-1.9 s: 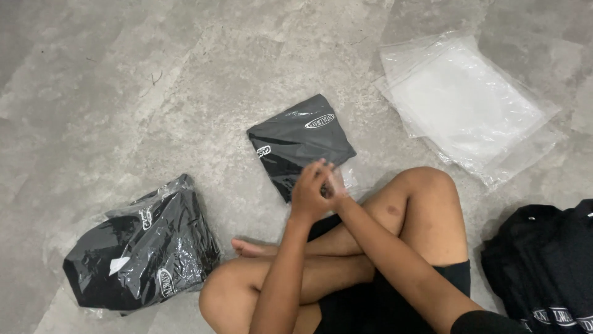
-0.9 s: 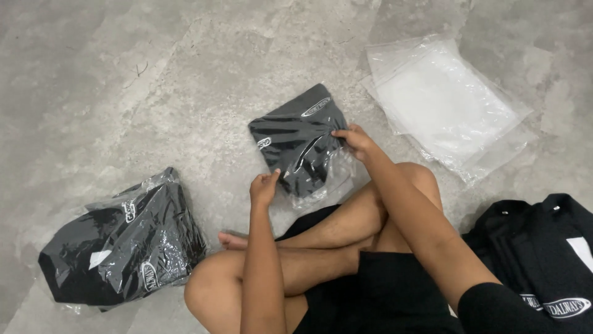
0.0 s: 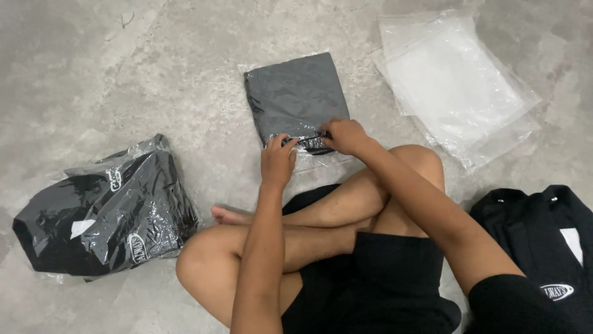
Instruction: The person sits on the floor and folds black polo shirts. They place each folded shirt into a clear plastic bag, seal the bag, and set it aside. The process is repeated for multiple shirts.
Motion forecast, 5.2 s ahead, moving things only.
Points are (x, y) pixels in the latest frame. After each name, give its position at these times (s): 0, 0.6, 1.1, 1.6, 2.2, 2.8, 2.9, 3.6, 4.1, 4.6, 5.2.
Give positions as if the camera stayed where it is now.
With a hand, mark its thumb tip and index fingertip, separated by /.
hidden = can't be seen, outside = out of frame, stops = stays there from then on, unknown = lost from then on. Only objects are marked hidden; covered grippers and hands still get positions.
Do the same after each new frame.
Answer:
left hand: (293, 151)/(296, 140) (309, 167)/(311, 151) (319, 179)/(312, 154) (309, 159)/(307, 158) (286, 163)/(288, 161) (279, 162)/(279, 159) (279, 161)/(278, 159) (272, 154)/(274, 153) (265, 158)/(261, 154) (317, 165)/(315, 147) (299, 161)/(296, 155)
right hand: (322, 140)/(319, 130) (320, 172)/(321, 164) (322, 168)/(321, 163) (322, 154)/(322, 152) (321, 146)/(324, 147) (340, 151)/(343, 149) (340, 148)/(343, 146) (344, 136)/(345, 137) (342, 136)/(347, 134) (332, 133)/(341, 127) (334, 149)/(332, 142)

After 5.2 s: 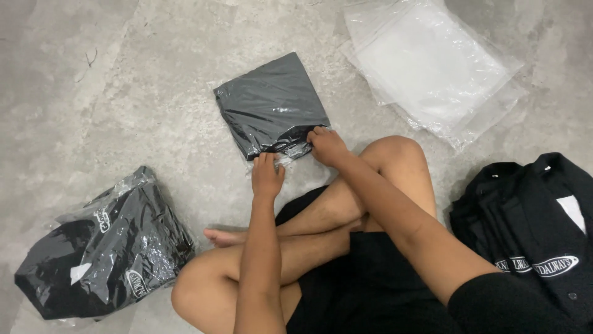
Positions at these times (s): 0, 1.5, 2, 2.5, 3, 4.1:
black shirt packed in clear bag: (271, 109) (278, 111) (248, 130) (269, 139) (271, 145) (274, 137)
left hand: (281, 167)/(277, 161) (275, 147)/(271, 144) (204, 157)/(219, 156) (227, 161)/(217, 164) (243, 177)/(233, 181) (243, 164)/(224, 161)
right hand: (314, 148)/(312, 141) (295, 146)/(287, 138) (280, 127)/(270, 131) (300, 127)/(299, 138) (311, 139)/(335, 121) (296, 152)/(313, 130)

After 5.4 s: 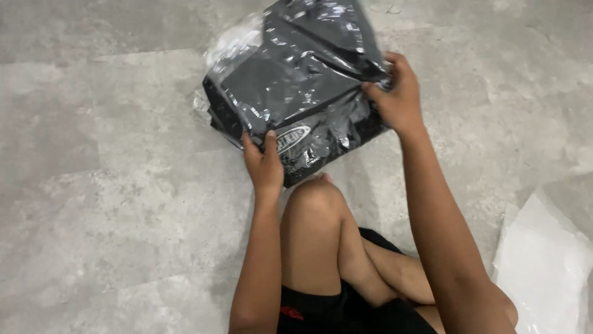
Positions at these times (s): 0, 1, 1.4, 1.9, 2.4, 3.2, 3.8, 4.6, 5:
black shirt packed in clear bag: (301, 83) hidden hidden hidden hidden hidden hidden (249, 120) (249, 120)
folded black collared shirt: outside outside outside outside outside outside outside (484, 268) (403, 203)
left hand: (269, 133)/(257, 121) (459, 296)/(457, 284) outside outside outside outside outside (475, 257)/(477, 235) (384, 208)/(366, 186)
right hand: (367, 86)/(379, 55) outside outside outside outside outside outside (531, 306)/(536, 292) (447, 233)/(458, 225)

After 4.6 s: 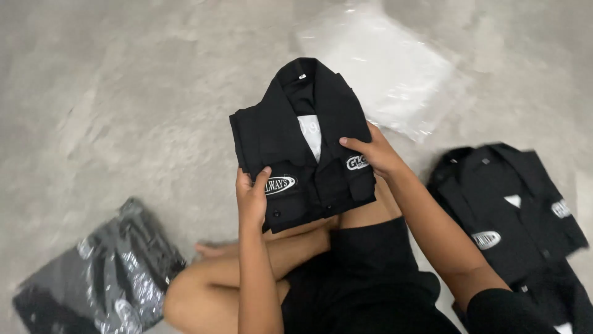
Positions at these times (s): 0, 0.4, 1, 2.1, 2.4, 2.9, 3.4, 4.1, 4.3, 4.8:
folded black collared shirt: (306, 148) (261, 156) stops
clear plastic bag: hidden hidden (408, 64) (274, 153) (273, 156) (281, 144) (220, 117) (231, 126) (252, 126) (264, 122)
left hand: (271, 168)/(260, 151) (246, 183)/(227, 184) (260, 168)/(247, 167) (226, 140)/(223, 137) (232, 140)/(233, 135) (265, 147)/(265, 140) (239, 145)/(220, 132) (191, 181)/(211, 160) (177, 183)/(193, 168) (293, 179)/(279, 154)
right hand: (337, 140)/(339, 121) (300, 135)/(304, 117) (367, 102)/(369, 97) (271, 183)/(267, 168) (275, 171)/(270, 151) (244, 90)/(254, 103) (161, 85)/(153, 81) (239, 174)/(239, 175) (267, 172)/(269, 175) (294, 149)/(290, 150)

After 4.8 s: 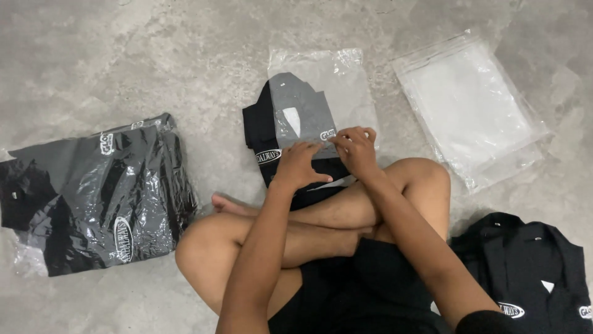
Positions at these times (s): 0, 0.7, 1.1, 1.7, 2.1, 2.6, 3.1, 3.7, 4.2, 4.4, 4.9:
folded black collared shirt: (293, 133) (293, 133) (309, 130) (337, 129) (334, 128) (335, 126) (339, 139) (349, 142) (343, 147) (346, 141) (346, 136)
clear plastic bag: (321, 104) (290, 108) (231, 84) (226, 99) (215, 88) (215, 88) (215, 88) (228, 95) (249, 93) (259, 92) (287, 94)
left hand: (331, 174)/(321, 143) (230, 124)/(229, 117) (219, 121)/(215, 112) (290, 144)/(273, 133) (299, 142)/(276, 141) (297, 125)/(290, 133) (315, 129)/(310, 134) (269, 147)/(262, 139) (277, 132)/(276, 130) (282, 132)/(282, 130) (308, 133)/(310, 128)
right hand: (337, 143)/(332, 142) (349, 133)/(348, 131) (334, 130)/(338, 130) (336, 121)/(336, 117) (336, 103)/(347, 83) (337, 104)/(339, 95) (323, 157)/(335, 121) (337, 144)/(339, 121) (328, 153)/(322, 128) (332, 147)/(329, 122) (328, 140)/(328, 118)

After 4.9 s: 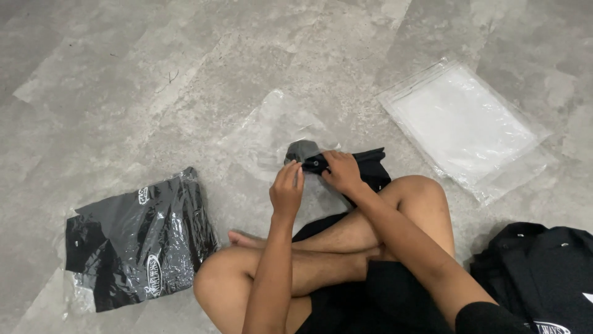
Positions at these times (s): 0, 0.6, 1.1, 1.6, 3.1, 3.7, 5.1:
folded black collared shirt: (337, 167) (304, 163) (299, 163) (290, 156) (282, 159) (276, 150) (281, 149)
clear plastic bag: (276, 139) (253, 137) (255, 160) (260, 136) (272, 146) (268, 144) (281, 146)
left hand: (299, 168)/(300, 164) (302, 165)/(304, 162) (299, 162)/(302, 160) (308, 167)/(307, 161) (319, 174)/(304, 154) (260, 172)/(244, 175) (306, 176)/(302, 176)
right hand: (324, 173)/(321, 154) (298, 162)/(296, 139) (296, 158)/(295, 137) (286, 162)/(293, 129) (310, 174)/(307, 166) (309, 159)/(319, 154) (304, 171)/(305, 157)

